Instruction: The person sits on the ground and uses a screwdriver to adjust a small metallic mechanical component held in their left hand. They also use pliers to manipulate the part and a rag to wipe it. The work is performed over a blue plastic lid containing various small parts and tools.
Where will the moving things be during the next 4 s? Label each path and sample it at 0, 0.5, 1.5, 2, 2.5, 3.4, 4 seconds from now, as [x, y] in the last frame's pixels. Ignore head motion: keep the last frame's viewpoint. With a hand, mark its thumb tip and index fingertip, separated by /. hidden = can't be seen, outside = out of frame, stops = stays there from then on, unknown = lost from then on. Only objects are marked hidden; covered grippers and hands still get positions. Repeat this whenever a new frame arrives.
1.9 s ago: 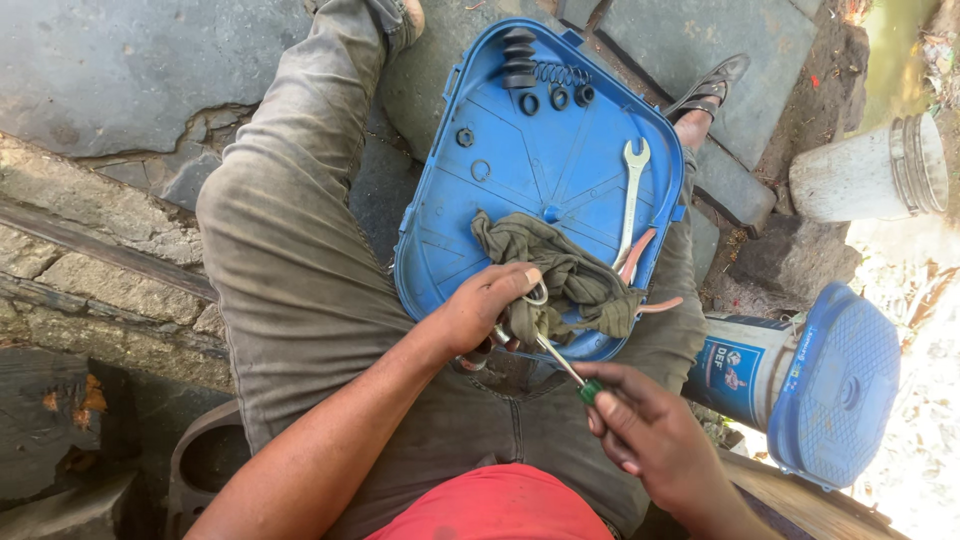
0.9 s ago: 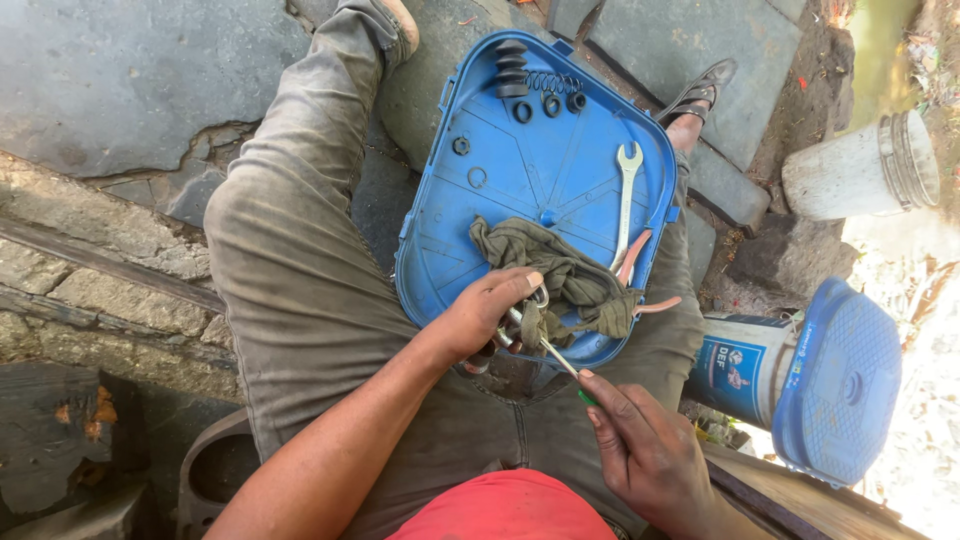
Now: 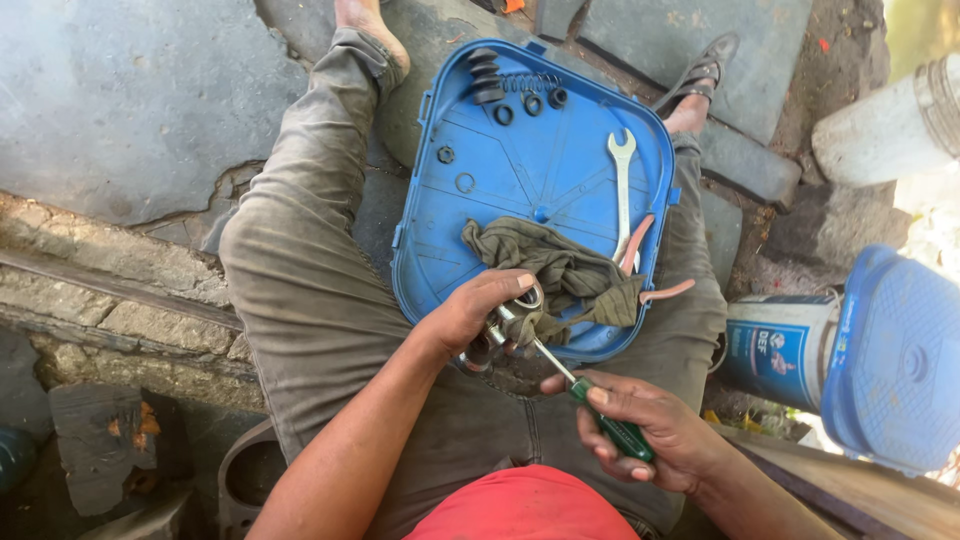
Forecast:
silver metal cylinder component: [499, 326] [506, 324] [494, 310] [497, 301] [498, 300] [514, 284] [480, 282]
green-handled screwdriver: [579, 387] [595, 377] [629, 364] [585, 287] [585, 345] [544, 360] [594, 259]
left hand: [526, 278]/[531, 309] [534, 276]/[536, 306] [508, 249]/[525, 282] [507, 239]/[526, 272] [476, 221]/[513, 260] [478, 222]/[523, 238] [455, 223]/[490, 240]
right hand: [597, 384]/[551, 389] [603, 405]/[597, 353] [606, 385]/[622, 360] [564, 307]/[568, 298] [557, 338]/[549, 317] [551, 324]/[523, 346] [568, 257]/[588, 250]

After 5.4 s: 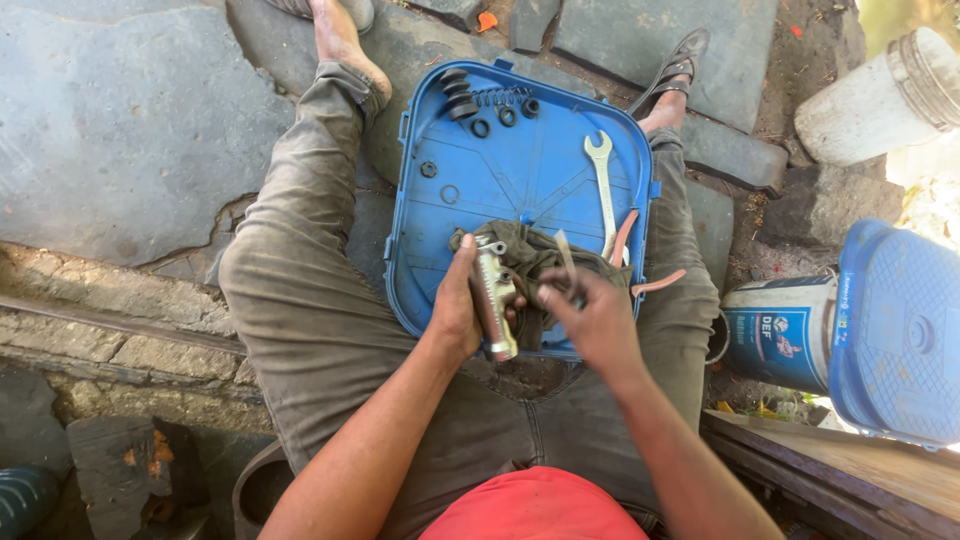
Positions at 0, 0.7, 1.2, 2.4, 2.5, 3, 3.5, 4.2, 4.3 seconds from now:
green-handled screwdriver: [574, 288] [629, 250] [596, 276] [582, 279] [581, 299] [551, 303] [546, 260] [538, 239] [518, 258]
left hand: [465, 238]/[503, 257] [461, 236]/[497, 253] [462, 232]/[496, 253] [504, 253]/[511, 260] [501, 252]/[508, 260] [499, 254]/[507, 262] [493, 244]/[513, 259] [480, 242]/[508, 269] [476, 241]/[509, 266]
right hand: [543, 290]/[546, 276] [611, 234]/[614, 231] [570, 259]/[568, 247] [575, 299]/[581, 257] [582, 326]/[583, 284] [551, 323]/[547, 287] [521, 253]/[524, 222] [486, 244]/[493, 198] [483, 284]/[476, 237]

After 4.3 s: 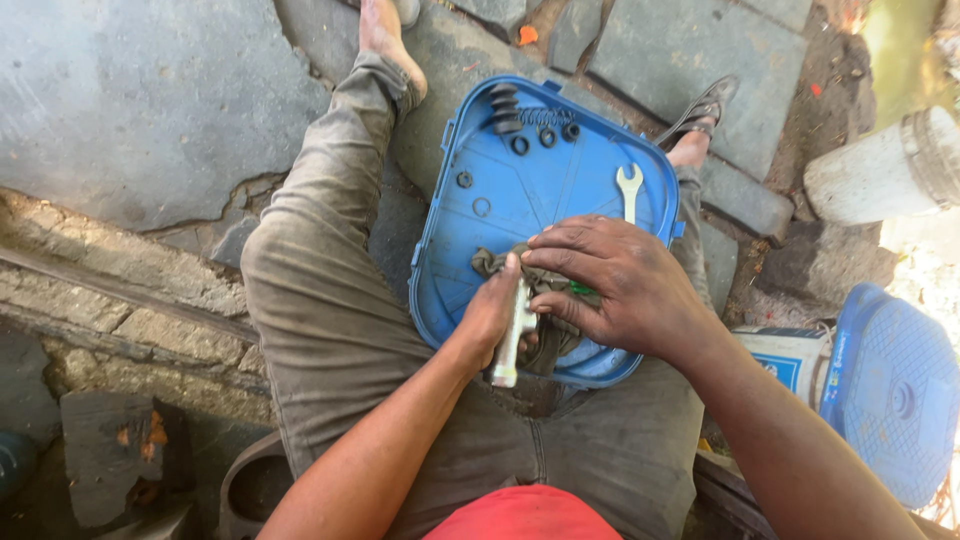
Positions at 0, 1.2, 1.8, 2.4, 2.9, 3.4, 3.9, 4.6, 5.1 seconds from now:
green-handled screwdriver: [574, 288] [569, 277] [587, 274] [593, 279] [585, 273] [613, 298] [641, 297] [704, 294] [562, 330]
left hand: [508, 256]/[533, 283] [515, 257]/[539, 298] [519, 258]/[540, 300] [525, 261]/[540, 301] [523, 260]/[540, 297] [545, 266]/[552, 305] [547, 268]/[556, 305] [541, 265]/[554, 303] [534, 264]/[550, 299]
right hand: [536, 311]/[532, 260] [575, 239]/[548, 220] [638, 239]/[592, 226] [629, 232]/[610, 213] [593, 230]/[575, 213] [667, 265]/[638, 259] [614, 289]/[625, 268] [697, 287]/[706, 292] [544, 328]/[556, 316]

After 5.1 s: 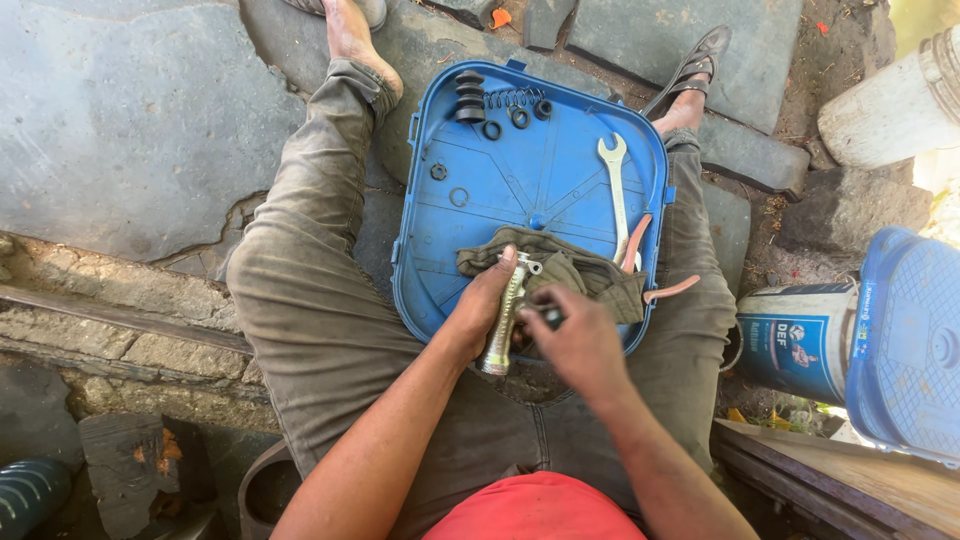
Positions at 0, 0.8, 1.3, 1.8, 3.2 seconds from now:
green-handled screwdriver: [540, 312] [615, 311] [582, 296] [546, 300] [542, 280]
left hand: [507, 248]/[530, 282] [527, 276]/[524, 277] [529, 276]/[527, 274] [518, 255]/[529, 274] [497, 247]/[525, 275]
right hand: [521, 312]/[533, 298] [680, 275]/[626, 280] [674, 274]/[592, 273] [586, 295]/[539, 290] [572, 261]/[537, 275]

